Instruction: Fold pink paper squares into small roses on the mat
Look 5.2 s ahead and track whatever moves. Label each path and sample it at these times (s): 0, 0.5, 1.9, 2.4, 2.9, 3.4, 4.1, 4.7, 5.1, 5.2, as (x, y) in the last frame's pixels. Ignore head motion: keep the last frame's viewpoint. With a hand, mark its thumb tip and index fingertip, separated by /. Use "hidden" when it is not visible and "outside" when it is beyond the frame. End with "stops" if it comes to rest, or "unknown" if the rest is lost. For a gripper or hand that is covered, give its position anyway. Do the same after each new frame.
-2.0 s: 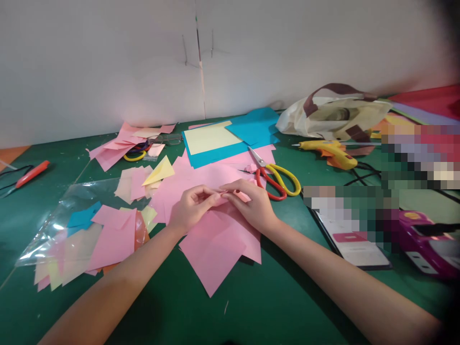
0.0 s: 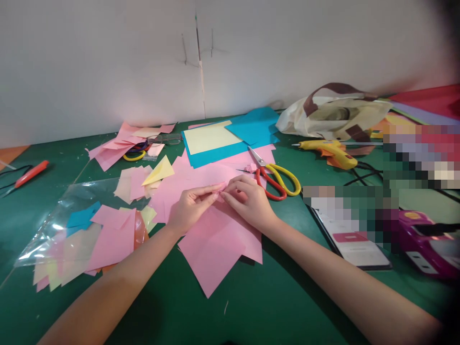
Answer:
left hand: (219, 195)/(223, 186) (218, 196)/(221, 185) (221, 198)/(225, 188) (218, 200)/(226, 186) (216, 198)/(222, 184) (218, 194)/(223, 193) (220, 195)/(227, 197) (221, 196)/(227, 198) (220, 194)/(221, 200) (221, 195)/(223, 201)
right hand: (223, 193)/(224, 196) (222, 194)/(226, 191) (225, 197)/(222, 200) (223, 194)/(233, 190) (222, 192)/(223, 191) (225, 191)/(220, 193) (232, 193)/(224, 196) (234, 194)/(221, 197) (223, 196)/(218, 191) (225, 197)/(217, 193)

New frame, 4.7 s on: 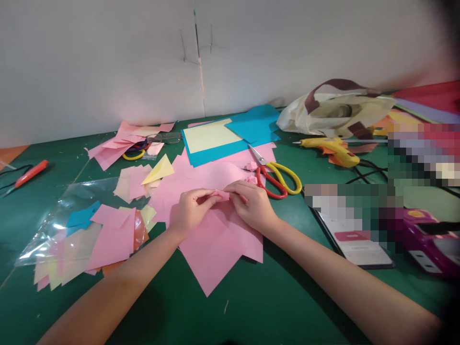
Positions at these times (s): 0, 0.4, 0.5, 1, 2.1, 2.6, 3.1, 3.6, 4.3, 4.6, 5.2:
left hand: (221, 195)/(227, 197) (219, 193)/(221, 199) (221, 194)/(223, 200) (216, 190)/(222, 194) (222, 197)/(222, 204) (219, 199)/(222, 203) (224, 202)/(221, 207) (221, 195)/(226, 202) (218, 194)/(222, 193) stops
right hand: (234, 193)/(221, 196) (222, 195)/(217, 190) (225, 196)/(216, 192) (229, 196)/(215, 192) (224, 193)/(216, 191) (221, 197)/(217, 197) (223, 198)/(214, 197) (225, 195)/(216, 193) (224, 192)/(214, 192) (226, 193)/(215, 195) (230, 193)/(220, 198)

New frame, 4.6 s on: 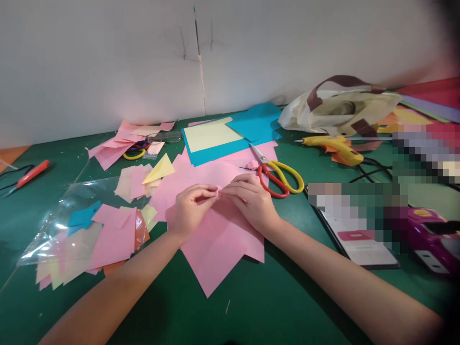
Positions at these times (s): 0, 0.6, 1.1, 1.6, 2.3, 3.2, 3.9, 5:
left hand: (218, 196)/(219, 197) (217, 197)/(221, 195) (215, 195)/(220, 196) (214, 196)/(218, 187) (215, 196)/(218, 196) stops
right hand: (227, 192)/(216, 194) (231, 192)/(220, 197) (231, 195)/(216, 196) (229, 195)/(215, 193) (230, 196)/(215, 193) (227, 191)/(227, 193) (221, 194)/(222, 197) (222, 194)/(226, 204)

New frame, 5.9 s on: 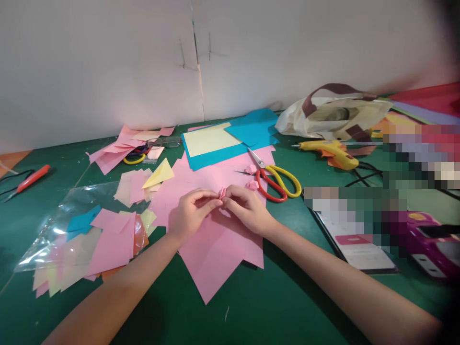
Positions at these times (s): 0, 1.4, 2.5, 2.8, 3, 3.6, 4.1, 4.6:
left hand: (221, 199)/(221, 199) (214, 196)/(224, 196) (220, 200)/(217, 201) (218, 198)/(217, 198) (218, 197)/(220, 194) (213, 191)/(214, 190) (217, 194)/(220, 190) (218, 196)/(220, 190)
right hand: (224, 199)/(225, 208) (221, 197)/(220, 201) (220, 199)/(218, 194) (220, 200)/(221, 196) (221, 197)/(222, 194) (223, 199)/(221, 184) (221, 196)/(225, 190) (222, 199)/(226, 196)

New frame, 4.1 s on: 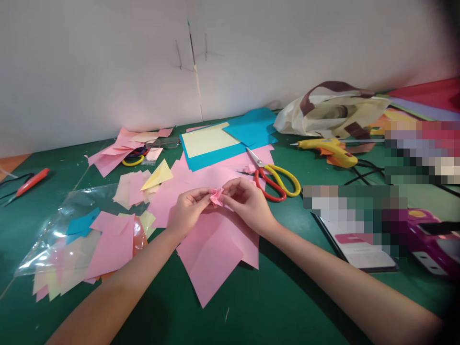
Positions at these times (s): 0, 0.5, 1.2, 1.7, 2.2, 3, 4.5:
left hand: (215, 195)/(218, 190) (216, 197)/(218, 190) (217, 201)/(218, 197) (215, 199)/(215, 198) (214, 201)/(213, 201) (216, 202)/(219, 183) (215, 197)/(218, 191)
right hand: (219, 197)/(223, 191) (220, 199)/(224, 197) (218, 203)/(218, 201) (222, 201)/(217, 201) (229, 202)/(215, 203) (227, 195)/(219, 199) (225, 194)/(215, 190)

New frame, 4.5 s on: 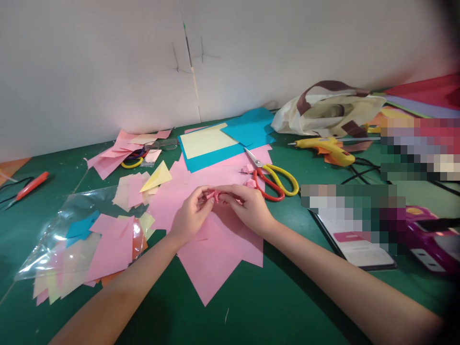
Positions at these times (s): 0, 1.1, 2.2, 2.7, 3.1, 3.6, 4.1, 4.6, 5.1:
left hand: (214, 197)/(217, 192) (217, 203)/(220, 197) (217, 205)/(213, 203) (218, 206)/(213, 205) (214, 203)/(215, 200) (210, 198)/(210, 196) (216, 201)/(213, 202) (215, 199)/(213, 196) (215, 201)/(217, 202)
right hand: (224, 195)/(213, 191) (220, 198)/(217, 204) (222, 199)/(217, 201) (223, 198)/(217, 201) (226, 195)/(224, 196) (218, 205)/(212, 199) (217, 202)/(215, 202) (219, 198)/(218, 198) (219, 199)/(217, 194)

